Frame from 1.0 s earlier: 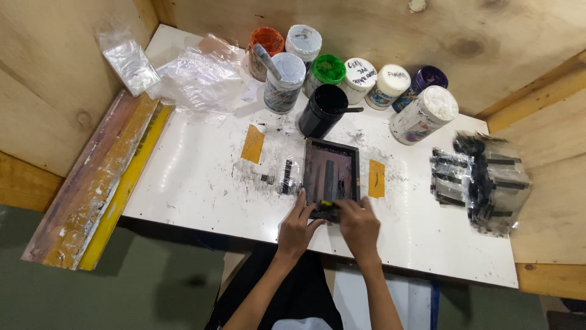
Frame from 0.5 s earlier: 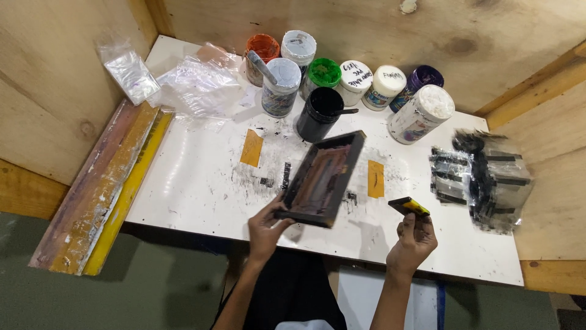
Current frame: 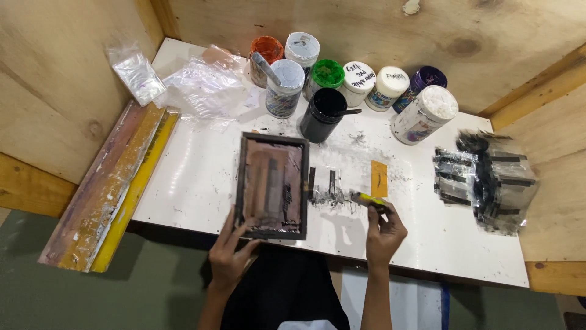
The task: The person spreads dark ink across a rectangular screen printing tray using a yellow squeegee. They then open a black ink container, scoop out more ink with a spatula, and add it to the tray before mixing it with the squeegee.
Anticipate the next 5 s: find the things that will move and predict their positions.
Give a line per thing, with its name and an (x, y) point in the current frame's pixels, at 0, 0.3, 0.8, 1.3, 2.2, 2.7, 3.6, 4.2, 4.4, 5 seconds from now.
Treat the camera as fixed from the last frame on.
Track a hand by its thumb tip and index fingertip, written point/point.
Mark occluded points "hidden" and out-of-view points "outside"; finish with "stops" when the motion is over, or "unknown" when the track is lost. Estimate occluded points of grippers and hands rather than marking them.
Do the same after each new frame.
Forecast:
black rectangular screen printing frame: (273, 186) (310, 190) (334, 183) (333, 184) (332, 184) (332, 181) (331, 184) (333, 180) (332, 181) (337, 187)
small yellow squeegee: (370, 201) (373, 192) (366, 195) (356, 196) (332, 169) (328, 195) (332, 168) (325, 200) (324, 208) (384, 203)
left hand: (262, 240)/(249, 223) (297, 235)/(289, 214) (329, 219)/(320, 209) stops
right hand: (370, 207)/(374, 201) (375, 197)/(378, 192) (366, 200)/(365, 196) (359, 201)/(360, 197) (344, 174)/(336, 170) (343, 204)/(334, 197) (337, 169)/(333, 167) (340, 205)/(331, 200) (338, 214)/(329, 208) (390, 211)/(392, 203)

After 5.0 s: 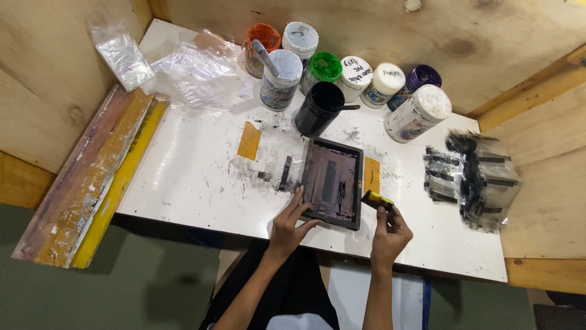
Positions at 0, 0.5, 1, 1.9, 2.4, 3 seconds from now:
black rectangular screen printing frame: (331, 183) (339, 185) (254, 195) (187, 185) stops
small yellow squeegee: (377, 201) (387, 210) (343, 222) (210, 213) stops
clear plastic sheet with black stripes: (292, 172) (292, 172) (292, 172) (307, 176) (312, 174) (453, 163)
left hand: (320, 218)/(310, 206) (321, 223)/(309, 206) (249, 249)/(233, 241) (190, 234)/(171, 229) (187, 231)/(167, 223) (177, 234)/(149, 227)
right hand: (383, 208)/(385, 201) (391, 216)/(388, 220) (348, 228)/(346, 219) (320, 172)/(328, 158) (329, 168)/(327, 162) (456, 173)/(458, 181)

